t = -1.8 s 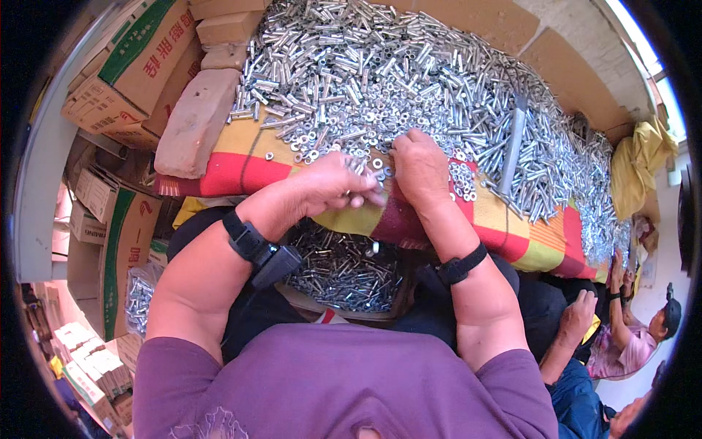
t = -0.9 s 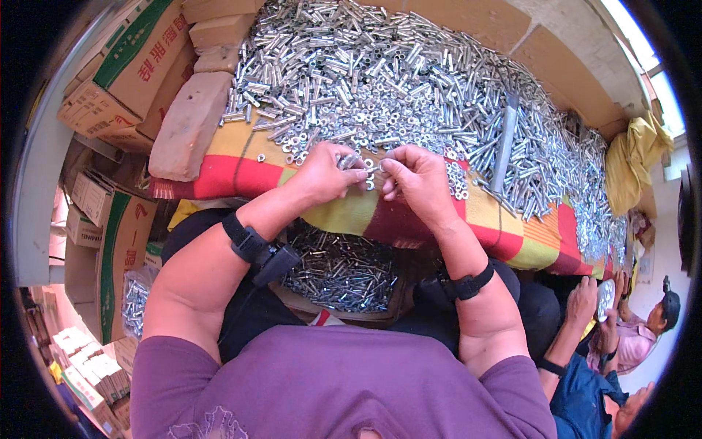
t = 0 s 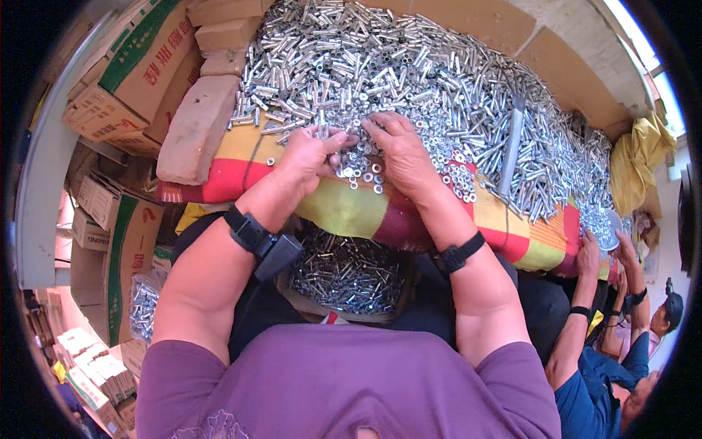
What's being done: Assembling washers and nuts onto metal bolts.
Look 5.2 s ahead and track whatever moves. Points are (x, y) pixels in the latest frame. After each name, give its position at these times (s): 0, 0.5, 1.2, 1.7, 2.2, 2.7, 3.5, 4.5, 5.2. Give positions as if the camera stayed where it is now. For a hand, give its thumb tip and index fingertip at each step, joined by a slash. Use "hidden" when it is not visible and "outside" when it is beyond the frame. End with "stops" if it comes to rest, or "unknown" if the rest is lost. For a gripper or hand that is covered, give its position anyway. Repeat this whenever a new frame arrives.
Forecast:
bunch of silver sleeved bolts: (327, 135) (354, 149) (358, 158) (359, 150) (340, 150) (354, 162) (356, 166) (356, 161) (341, 143)
left hand: (346, 135)/(344, 134) (375, 160)/(374, 160) (379, 174)/(375, 173) (381, 167)/(377, 166) (362, 171)/(360, 170) (362, 167)/(364, 179) (375, 180)/(375, 180) (379, 174)/(378, 180) (369, 155)/(365, 160)
right hand: (387, 144)/(371, 122) (440, 159)/(434, 143) (400, 167)/(394, 158) (392, 156)/(390, 157) (397, 169)/(384, 154) (391, 177)/(384, 170) (393, 172)/(390, 175) (401, 171)/(394, 160) (421, 154)/(396, 137)

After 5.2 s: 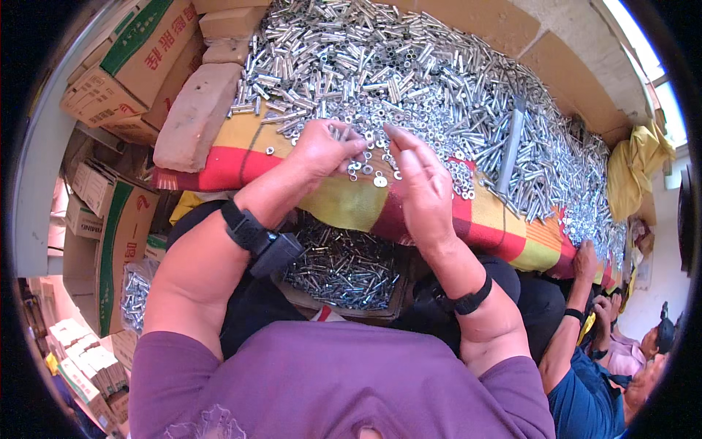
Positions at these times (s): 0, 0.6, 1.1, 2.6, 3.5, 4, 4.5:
bunch of silver sleeved bolts: (342, 134) (346, 154) (348, 161) (351, 147) (359, 132) (357, 137) (351, 142)
left hand: (370, 147)/(366, 151) (360, 159)/(361, 169) (368, 174)/(367, 175) (378, 162)/(376, 164) (384, 144)/(381, 150) (380, 155)/(376, 160) (377, 158)/(374, 162)
right hand: (423, 146)/(398, 129) (398, 171)/(399, 166) (396, 180)/(400, 179) (400, 158)/(396, 154) (409, 148)/(407, 142) (401, 152)/(400, 149) (396, 155)/(395, 146)

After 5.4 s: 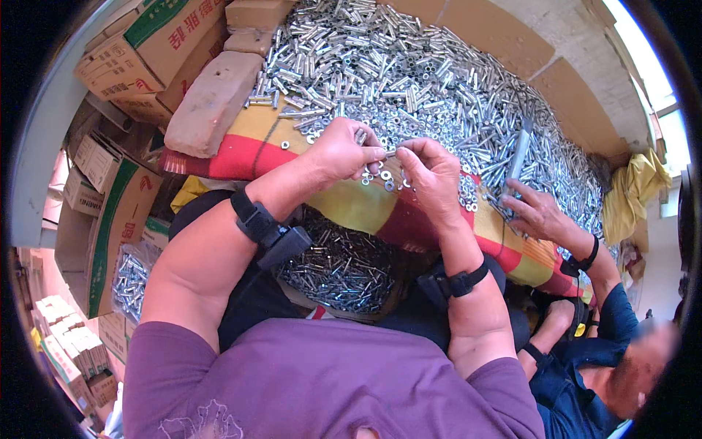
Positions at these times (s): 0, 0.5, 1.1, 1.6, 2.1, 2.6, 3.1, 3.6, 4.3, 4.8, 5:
bunch of silver sleeved bolts: (361, 137) (362, 136) (386, 173) (349, 143) (341, 134) (346, 147) (358, 157) (361, 153) (363, 152) (361, 140) (361, 139)
left hand: (385, 154)/(381, 158) (387, 154)/(384, 157) (405, 190)/(404, 194) (379, 154)/(379, 157) (371, 134)/(372, 141) (375, 155)/(372, 159) (385, 172)/(380, 173) (387, 164)/(384, 166) (389, 166)/(385, 169) (390, 155)/(386, 154) (385, 150)/(381, 157)
right hand: (401, 153)/(400, 151) (401, 151)/(404, 155) (468, 131)/(419, 117) (433, 157)/(432, 152) (420, 170)/(422, 171) (409, 173)/(418, 175) (404, 168)/(404, 169) (406, 163)/(404, 161) (407, 164)/(412, 160) (404, 148)/(403, 143) (403, 153)/(400, 142)

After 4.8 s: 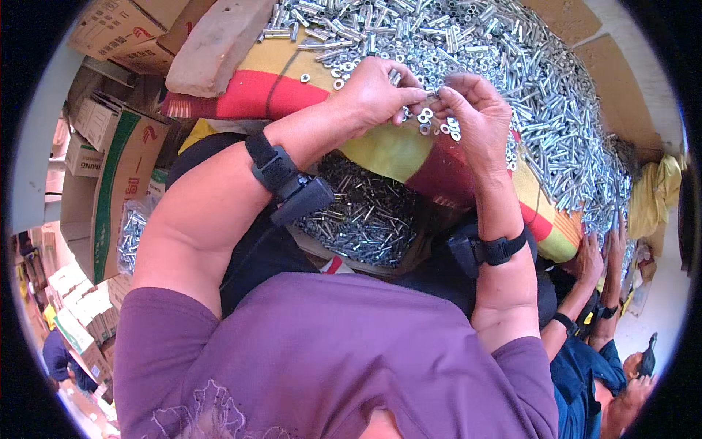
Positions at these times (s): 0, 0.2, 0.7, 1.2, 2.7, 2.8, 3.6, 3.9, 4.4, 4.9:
bunch of silver sleeved bolts: (395, 77) (395, 76) (394, 73) (397, 82) (395, 99) (395, 96) hidden hidden hidden hidden
silver sleeved bolt: hidden hidden hidden hidden (413, 117) (413, 113) (432, 104) (439, 106) (452, 127) (410, 177)
small steel nut: hidden hidden hidden hidden hidden hidden (445, 104) (451, 104) (463, 129) (420, 189)
left hand: (428, 96)/(423, 95) (423, 89)/(417, 97) (421, 92)/(417, 95) (432, 96)/(430, 101) (413, 118)/(415, 119) (412, 115)/(415, 115) (424, 105)/(421, 108) (432, 105)/(428, 113) (442, 120)/(437, 122) (414, 158)/(412, 157)
right hand: (444, 90)/(443, 84) (444, 94)/(442, 82) (437, 77)/(445, 103) (516, 93)/(456, 62) (437, 111)/(434, 113) (437, 107)/(433, 111) (450, 108)/(447, 100) (456, 108)/(453, 97) (485, 72)/(455, 70) (443, 97)/(446, 92)

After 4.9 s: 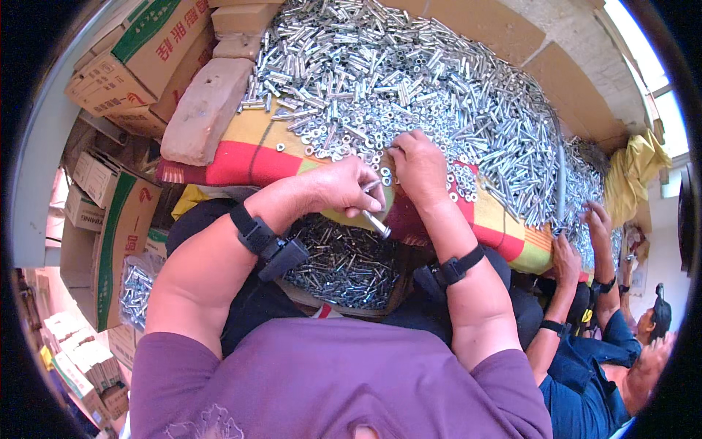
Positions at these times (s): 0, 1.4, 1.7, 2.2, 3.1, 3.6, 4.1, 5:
silver sleeved bolt: hidden (405, 156) (409, 159) (380, 154) (400, 163) (423, 186) (354, 239) hidden
left hand: (377, 207)/(376, 206) (409, 156)/(404, 149) (402, 164)/(401, 162) (378, 157)/(381, 158) (391, 161)/(391, 169) (412, 182)/(410, 184) (353, 173)/(349, 174) (375, 92)/(368, 83)
right hand: (398, 148)/(400, 142) (427, 156)/(430, 157) (426, 153)/(423, 156) (410, 164)/(409, 161) (415, 160)/(412, 146) (457, 124)/(421, 120) (495, 189)/(527, 170) (441, 126)/(443, 114)

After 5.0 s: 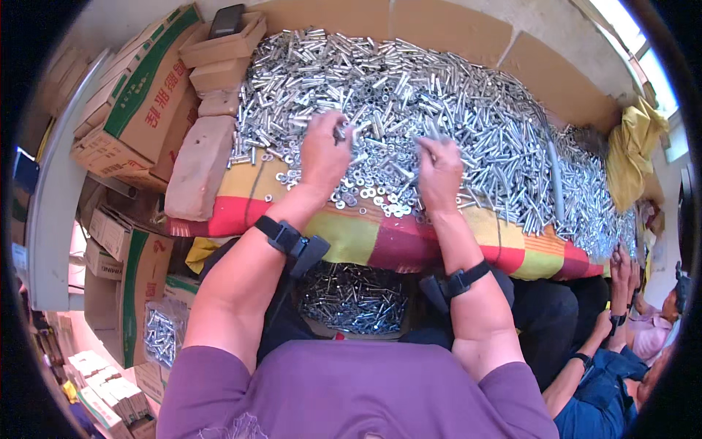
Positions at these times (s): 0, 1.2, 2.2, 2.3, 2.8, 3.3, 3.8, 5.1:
silver metal sleeve: (339, 133) (343, 142) (349, 175) (349, 169) (354, 173) (357, 201) hidden hidden
bare silver bolt: hidden (397, 174) (387, 154) (387, 157) (369, 191) (387, 201) hidden hidden
left hand: (350, 129)/(343, 122) (357, 152)/(361, 154) (349, 162)/(368, 171) (347, 158)/(365, 166) (354, 164)/(355, 174) (362, 186)/(372, 190) (364, 174)/(349, 171) (353, 171)/(335, 166)
right hand: (422, 151)/(421, 138) (404, 151)/(404, 147) (404, 155)/(402, 155) (403, 160)/(403, 159) (377, 195)/(385, 190) (384, 188)/(389, 174) (409, 178)/(409, 177) (403, 172)/(406, 168)

